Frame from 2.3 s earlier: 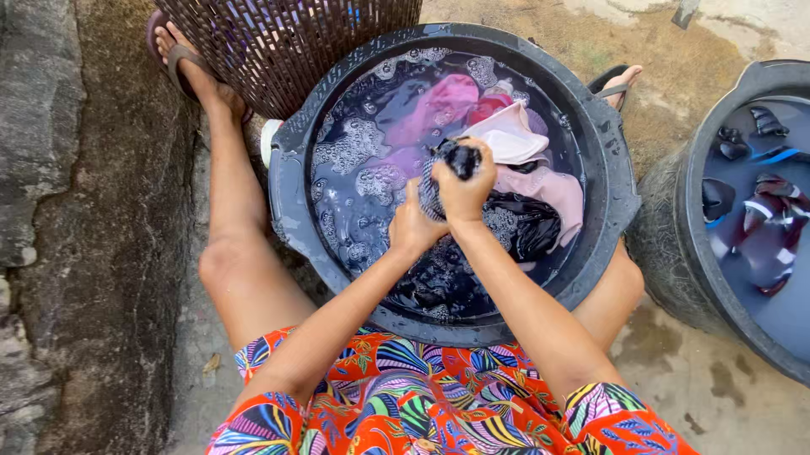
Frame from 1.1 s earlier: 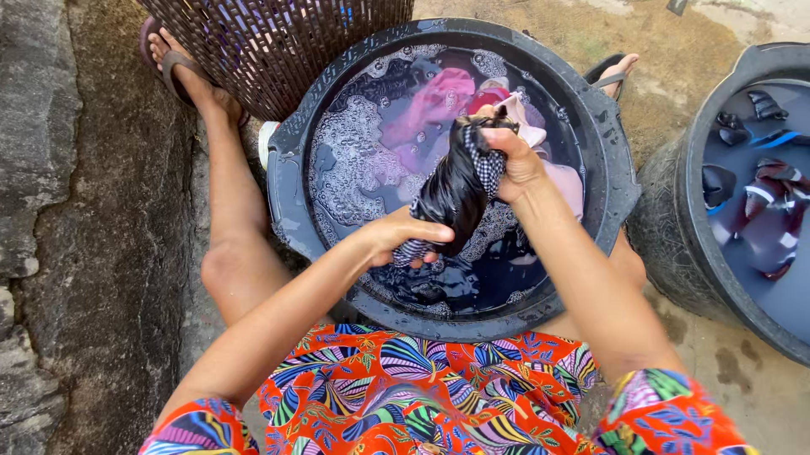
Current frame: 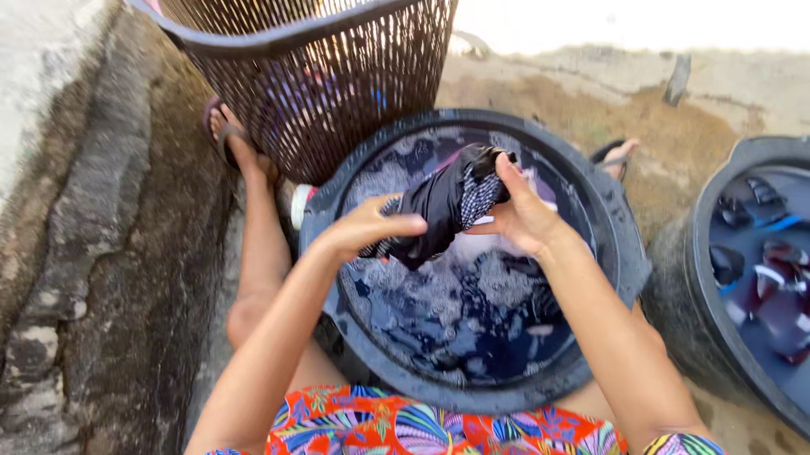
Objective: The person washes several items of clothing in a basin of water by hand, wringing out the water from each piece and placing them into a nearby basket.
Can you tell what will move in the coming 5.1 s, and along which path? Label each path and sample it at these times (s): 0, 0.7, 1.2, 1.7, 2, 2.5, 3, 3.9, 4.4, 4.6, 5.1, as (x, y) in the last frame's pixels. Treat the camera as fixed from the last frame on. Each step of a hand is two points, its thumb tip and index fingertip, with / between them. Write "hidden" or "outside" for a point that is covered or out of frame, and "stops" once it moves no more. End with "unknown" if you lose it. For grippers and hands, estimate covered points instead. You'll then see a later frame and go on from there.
black garment with checkered trim: (445, 206) outside hidden hidden hidden hidden hidden hidden hidden hidden hidden
pale pink bra: (481, 240) (481, 240) (481, 240) (485, 242) (451, 253) (429, 274) (412, 278) (440, 260) (440, 229) (442, 238) (437, 235)
mauve ribbed garment: hidden hidden hidden (521, 204) (521, 204) (521, 204) (397, 228) (408, 206) (392, 207) stops
left hand: (419, 226)/(423, 205) outside (396, 101)/(405, 102) (444, 265)/(435, 232) (427, 248)/(423, 238) (402, 261)/(371, 238) (382, 248)/(372, 233) (401, 255)/(394, 225) (394, 197)/(438, 203) (372, 229)/(446, 230) (416, 238)/(437, 239)
right hand: (505, 161)/(478, 161) outside (430, 138)/(439, 115) (444, 268)/(459, 245) (438, 244)/(451, 231) (466, 277)/(465, 248) (432, 257)/(440, 258) (441, 245)/(443, 242) (498, 170)/(488, 170) (501, 176)/(487, 177) (458, 222)/(459, 200)

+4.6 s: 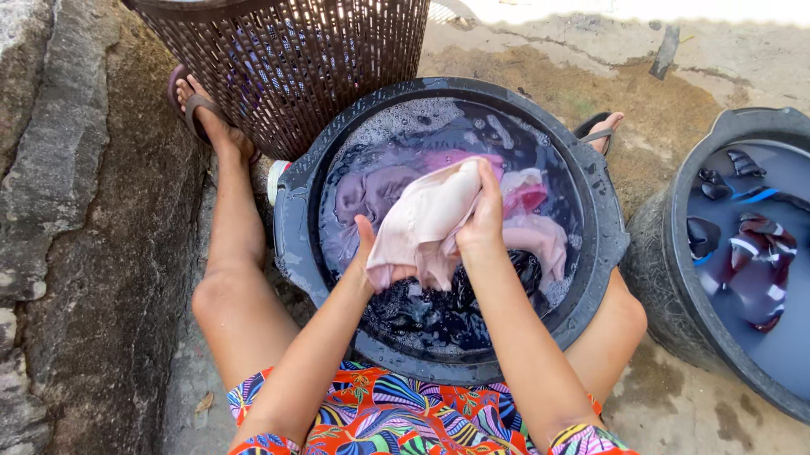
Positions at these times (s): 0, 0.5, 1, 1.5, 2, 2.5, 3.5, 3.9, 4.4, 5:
pale pink bra: (424, 225) (420, 222) (406, 253) (416, 263) (441, 237) (452, 256) (449, 192) outside hidden hidden
mauve ribbed garment: (370, 196) (370, 196) (370, 196) (370, 196) (370, 196) (370, 196) (370, 196) (370, 196) (370, 196) (399, 200)
left hand: (353, 216)/(429, 218) (400, 226)/(421, 228) (425, 254)/(434, 255) (432, 264)/(439, 271) (425, 243)/(425, 235) (435, 235)/(447, 209) (462, 215)/(445, 217) outside outside/(331, 3) (402, 213)/(382, 192)
right hand: (484, 162)/(470, 164) (441, 209)/(443, 187) (417, 249)/(422, 198) (434, 250)/(428, 240) (453, 244)/(450, 215) (450, 248)/(441, 243) (463, 200)/(433, 209) outside outside (422, 206)/(439, 200)

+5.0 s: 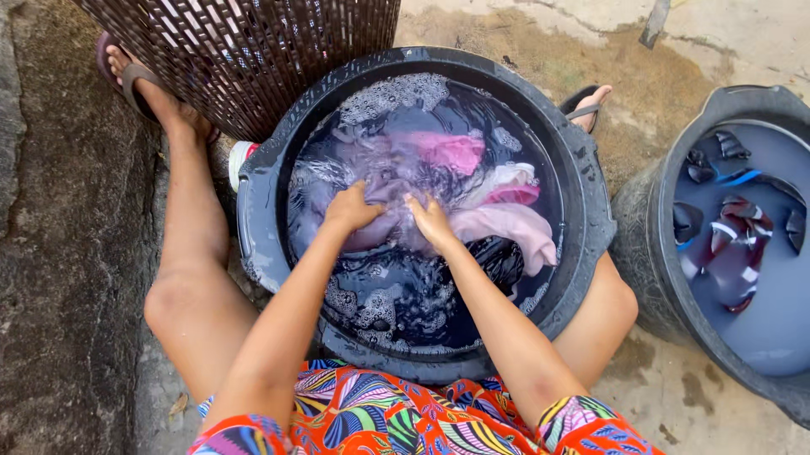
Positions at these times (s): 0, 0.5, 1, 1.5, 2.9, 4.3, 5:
bright pink-violet garment: hidden (498, 251) (446, 252) (449, 230) (403, 255) (331, 266) (331, 266)
mauve ribbed garment: (380, 196) (378, 255) (358, 236) (370, 256) (359, 289) stops
plain black shorts: (491, 265) (491, 265) (491, 265) (491, 265) (491, 265) (420, 265) (425, 244)
left hand: (383, 206)/(360, 183) (331, 228)/(306, 170) (413, 282)/(416, 246) (326, 217)/(311, 184) (364, 265)/(368, 227) (425, 281)/(416, 245) (376, 245)/(368, 223)
right hand: (404, 197)/(423, 188) (525, 213)/(533, 192) (445, 228)/(435, 206) (417, 276)/(424, 250) (443, 263)/(443, 243) (435, 248)/(439, 233) (513, 243)/(511, 222)

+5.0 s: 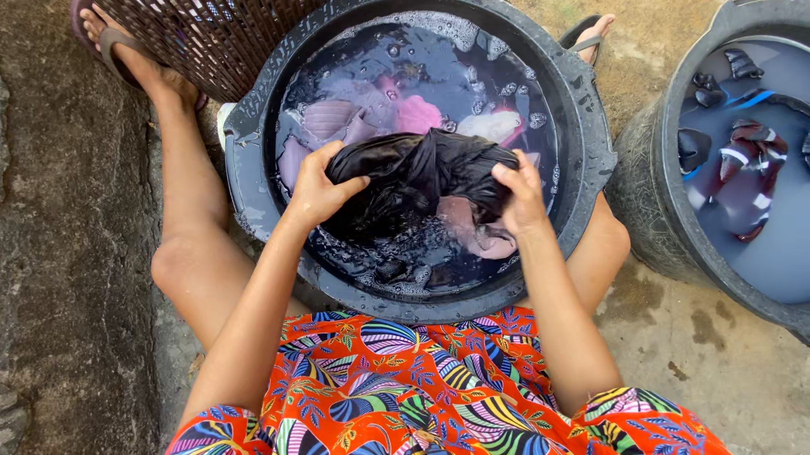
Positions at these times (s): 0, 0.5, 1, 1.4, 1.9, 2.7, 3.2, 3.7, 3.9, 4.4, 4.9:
plain black shorts: (415, 177) (412, 175) (413, 173) (432, 141) (438, 160) (427, 175) (419, 176) (370, 168) (381, 186) (391, 156) (435, 128)
left hand: (368, 181)/(359, 160) (351, 177)/(336, 190) (420, 142)/(418, 128) (406, 204)/(388, 166) (404, 174)/(403, 158) (428, 235)/(416, 172) (409, 160)/(408, 166) (298, 140)/(298, 100) (310, 175)/(303, 119) (287, 109)/(294, 101) (292, 87)/(274, 98)
right hand: (504, 175)/(501, 155) (511, 139)/(508, 129) (397, 205)/(398, 185) (429, 157)/(427, 140) (454, 172)/(452, 182) (445, 187)/(448, 195) (404, 198)/(441, 172) (435, 169)/(460, 166) (461, 188)/(479, 170) (519, 161)/(515, 143) (580, 91)/(606, 60)

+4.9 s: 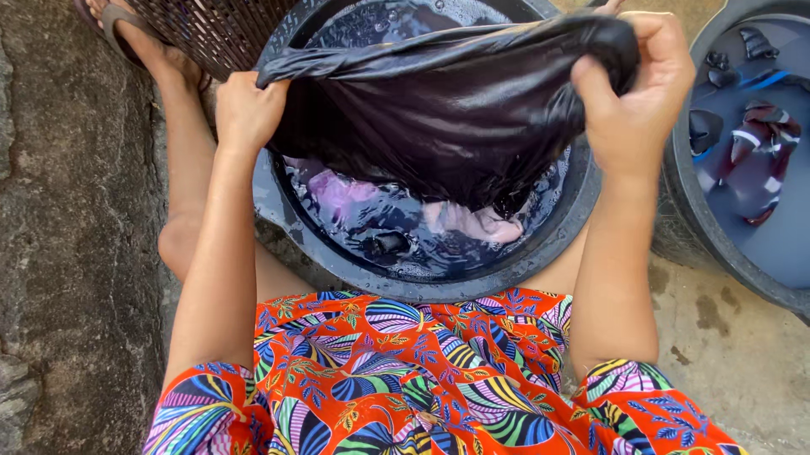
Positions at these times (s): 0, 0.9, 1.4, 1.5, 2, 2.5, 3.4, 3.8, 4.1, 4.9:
plain black shorts: (437, 111) (404, 170) (386, 123) (400, 138) (441, 186) (452, 171) (437, 174) (417, 138) (407, 122) (421, 174)
left hand: (290, 70)/(273, 82) (351, 146)/(383, 131) (305, 92)/(337, 75) (317, 105)/(346, 95) (420, 164)/(426, 94) (419, 161)/(419, 139) (410, 170)/(418, 116) (397, 95)/(399, 52) (328, 27)/outside (441, 150)/(418, 146)
right hand: (586, 69)/(613, 35) (477, 186)/(477, 160) (505, 154)/(497, 145) (515, 143)/(515, 128) (487, 168)/(496, 159) (529, 117)/(550, 139) (462, 155)/(473, 151) (481, 148)/(481, 138) (499, 125)/(500, 126) (466, 131)/(477, 136)

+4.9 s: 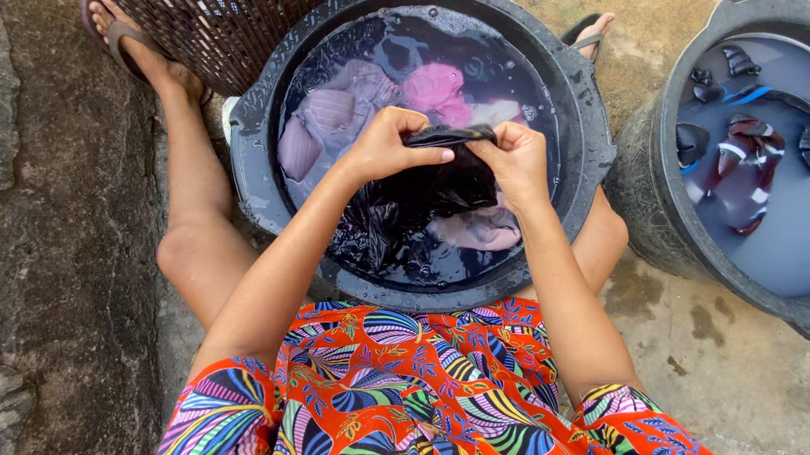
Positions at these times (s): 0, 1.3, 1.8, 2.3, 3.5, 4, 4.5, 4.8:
plain black shorts: (424, 183) (417, 195) (399, 187) (440, 142) (419, 146) (452, 129) (412, 151) (455, 178)
left hand: (443, 160)/(420, 156) (364, 201)/(345, 184) (361, 194)/(364, 172) (346, 152)/(313, 122) (401, 180)/(377, 101) (474, 140)/(481, 97) (304, 129)/(295, 113) (333, 122)/(320, 143)
right hand: (468, 142)/(478, 147) (488, 237)/(474, 168) (436, 206)/(426, 178) (541, 166)/(554, 89) (448, 173)/(463, 155) (421, 234)/(461, 177) (486, 122)/(491, 113) (462, 115)/(452, 113)

